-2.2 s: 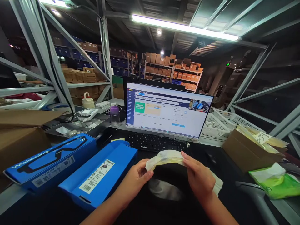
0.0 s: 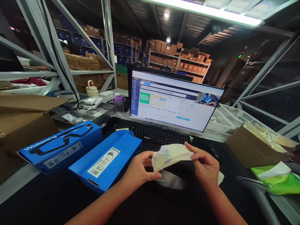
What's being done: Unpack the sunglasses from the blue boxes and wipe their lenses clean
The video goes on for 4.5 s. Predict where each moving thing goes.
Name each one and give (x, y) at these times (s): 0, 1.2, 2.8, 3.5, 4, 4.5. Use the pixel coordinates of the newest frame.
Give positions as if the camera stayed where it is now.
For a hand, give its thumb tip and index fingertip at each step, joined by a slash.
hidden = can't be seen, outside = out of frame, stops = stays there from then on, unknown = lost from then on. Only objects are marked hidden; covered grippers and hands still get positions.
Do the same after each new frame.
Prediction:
yellow sunglasses lens: (172, 156) (172, 163) (163, 158) (160, 153) (156, 152) (165, 157)
translucent white lens sleeve: (172, 155) (185, 152) (183, 159) stops
white wiping tissue: (220, 178) (220, 178) (219, 175) (202, 165) (169, 153) (167, 168)
left hand: (163, 177)/(160, 159) (159, 176)/(161, 159) (162, 181)/(159, 173) (152, 170)/(153, 166) (155, 164)/(150, 163) (159, 170)/(157, 162)
right hand: (191, 155)/(192, 161) (192, 147)/(192, 148) (226, 150)/(226, 148) (212, 152)/(211, 155) (176, 159)/(176, 160) (166, 170)/(165, 172)

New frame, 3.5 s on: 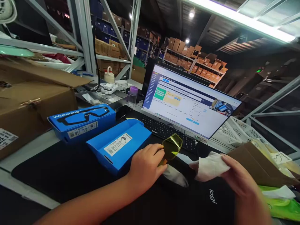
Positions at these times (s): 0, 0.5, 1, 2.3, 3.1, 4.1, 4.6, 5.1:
yellow sunglasses lens: (171, 148) (167, 145) (177, 151) (180, 163) (169, 183) (176, 169) (179, 162) (192, 147)
white wiping tissue: (210, 167) (183, 148) (179, 161) (192, 160) (180, 184) (179, 184) (193, 162) (193, 162)
left hand: (161, 161)/(163, 157) (165, 156)/(161, 154) (171, 162)/(168, 154) (172, 167)/(175, 165) (161, 176)/(170, 172) (170, 179)/(168, 179) (174, 166)/(171, 163) (183, 155)/(184, 155)
right hand: (222, 157)/(219, 160) (187, 155)/(186, 156) (178, 163)/(176, 165) (194, 153)/(200, 161) (183, 185)/(181, 194) (175, 186)/(194, 185) (190, 153)/(196, 162) (187, 160)/(199, 169)

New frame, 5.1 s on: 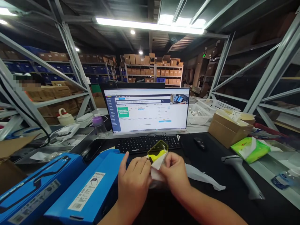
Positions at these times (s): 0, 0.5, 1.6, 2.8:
yellow sunglasses lens: (157, 152) hidden (157, 146) (149, 173)
white wiping tissue: (158, 167) (165, 179) (162, 157) (154, 175)
left hand: (149, 165)/(153, 164) (156, 180)/(156, 178) (156, 170)/(156, 159) (149, 169)/(153, 166)
right hand: (156, 167)/(169, 168) (172, 177)/(173, 178) (159, 158)/(169, 163) (154, 182)/(169, 176)

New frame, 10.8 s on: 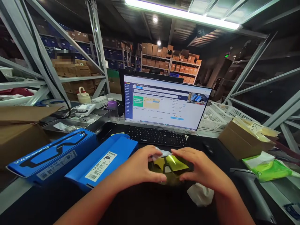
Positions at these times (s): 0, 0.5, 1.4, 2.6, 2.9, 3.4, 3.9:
yellow sunglasses lens: (170, 166) (194, 148) (197, 196) (197, 204) (196, 209) (193, 211) (185, 204)
translucent white lens sleeve: (156, 146) (142, 138) (155, 173) (159, 177) (158, 181) (156, 191) (151, 193)
right hand: (180, 180)/(171, 151) (207, 160)/(207, 139) (214, 220)/(210, 186) outside/(210, 204) outside/(205, 206) (191, 224)/(194, 199) (181, 221)/(182, 192)

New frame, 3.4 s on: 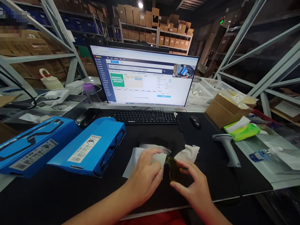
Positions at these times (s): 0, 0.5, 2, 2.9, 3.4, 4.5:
yellow sunglasses lens: (174, 171) (166, 167) (120, 149) (141, 152) (144, 164) (160, 151)
translucent white lens sleeve: (141, 162) (135, 164) (108, 186) (140, 146) (145, 163) (159, 151)
left hand: (158, 170)/(158, 177) (153, 175)/(153, 182) (107, 143)/(117, 155) (122, 130)/(129, 140) (129, 123)/(133, 128) (146, 146)/(154, 137)
right hand: (173, 180)/(175, 162) (163, 179)/(164, 159) (138, 160)/(121, 120) (151, 125)/(152, 129) (142, 148)/(145, 124) (163, 161)/(163, 152)

